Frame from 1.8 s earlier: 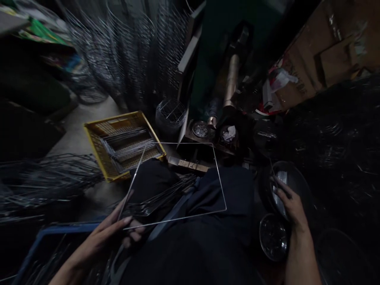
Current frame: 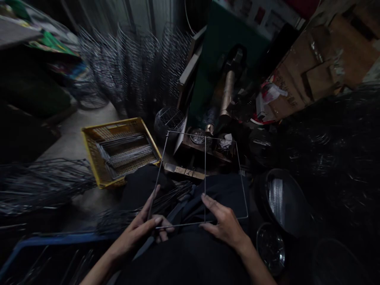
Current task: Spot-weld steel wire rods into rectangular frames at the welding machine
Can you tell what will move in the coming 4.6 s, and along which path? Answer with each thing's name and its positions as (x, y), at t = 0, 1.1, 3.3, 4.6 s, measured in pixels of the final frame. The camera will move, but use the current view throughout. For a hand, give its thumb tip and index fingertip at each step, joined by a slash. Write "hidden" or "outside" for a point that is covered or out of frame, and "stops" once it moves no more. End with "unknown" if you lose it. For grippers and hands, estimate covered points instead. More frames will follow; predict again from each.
rectangular wire frame: (201, 178) (207, 179) (207, 112) hidden
straight steel rod: (205, 177) (211, 179) (209, 109) hidden
left hand: (162, 214)/(158, 191) (168, 218)/(167, 191) (183, 131)/(177, 116) unknown
right hand: (204, 226)/(201, 195) (212, 227)/(208, 200) (212, 123)/(214, 124) (279, 236)/(276, 233)

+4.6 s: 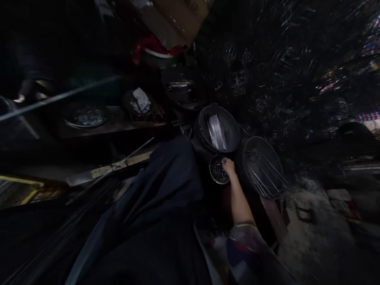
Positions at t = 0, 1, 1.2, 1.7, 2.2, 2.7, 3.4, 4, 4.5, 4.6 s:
rectangular wire frame: hidden hidden (62, 144) (63, 146) (70, 134) (67, 141) (32, 137) (8, 123) outside outside
straight steel rod: hidden hidden (78, 164) (66, 163) (72, 145) (66, 151) (38, 145) (14, 129) outside outside
small metal pieces: (223, 164) (210, 159) (182, 153) (175, 156) (167, 156) (171, 154) (101, 135) (29, 125) (19, 118) (16, 117)
right hand: (222, 161)/(220, 160) (207, 157)/(211, 159) (185, 158)/(183, 152) (179, 158)/(170, 156) (168, 158)/(167, 156) (169, 155)/(171, 154) (96, 137)/(105, 141) (11, 124)/(39, 131) (1, 117)/(36, 123) outside/(36, 122)

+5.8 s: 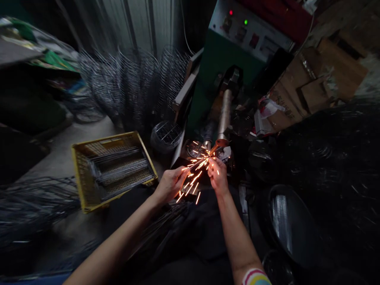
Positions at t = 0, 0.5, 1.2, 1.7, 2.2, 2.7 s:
rectangular wire frame: (205, 161) (209, 159) (211, 160) (212, 170) (77, 160) hidden
straight steel rod: (207, 161) (209, 160) (211, 162) (212, 172) (82, 161) hidden
left hand: (189, 171)/(189, 176) (190, 167)/(189, 175) (194, 157)/(192, 164) (191, 169)/(186, 176) (32, 173)/(54, 172) (82, 202)/(79, 208)

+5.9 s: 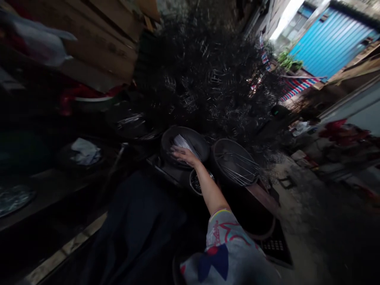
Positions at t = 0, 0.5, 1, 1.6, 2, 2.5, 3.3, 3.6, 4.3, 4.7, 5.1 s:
straight steel rod: hidden hidden (115, 184) (64, 236) (66, 235) (64, 232) outside outside outside stops
right hand: (171, 154)/(171, 146) (161, 175)/(158, 159) (134, 209)/(122, 187) (116, 262)/(72, 253) (117, 258)/(76, 250) (117, 255)/(79, 247) outside outside outside outside outside

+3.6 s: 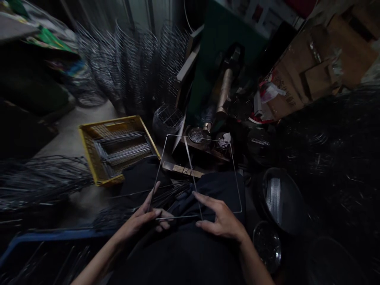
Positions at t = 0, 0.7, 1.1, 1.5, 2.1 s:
straight steel rod: (193, 177) (206, 177) stops
left hand: (161, 209)/(160, 188) (164, 215)/(165, 190) (165, 216)/(165, 190) (164, 217)/(166, 190) (166, 210)/(166, 185)
right hand: (199, 224)/(197, 193) (205, 226)/(203, 195) (206, 228)/(203, 196) (206, 227)/(204, 196) (204, 219)/(203, 191)

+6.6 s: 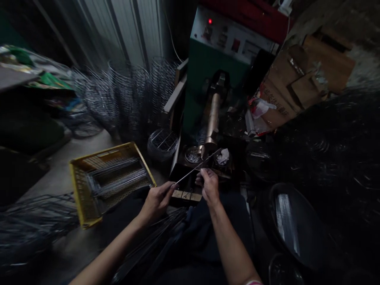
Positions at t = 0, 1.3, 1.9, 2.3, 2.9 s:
rectangular wire frame: (197, 167) (189, 168) (191, 168) (201, 162) (200, 164)
straight steel rod: (196, 172) (189, 169) (191, 170) (200, 163) (201, 166)
small metal pieces: (202, 171) (201, 164) (203, 165) (209, 163) hidden
left hand: (176, 187)/(177, 191) (177, 183)/(180, 186) (178, 182)/(180, 186) (181, 172)/(183, 177) (183, 167)/(183, 172)
right hand: (202, 169)/(202, 173) (202, 164)/(203, 167) (203, 164)/(203, 168) (208, 163)/(208, 168) (208, 174)/(205, 180)

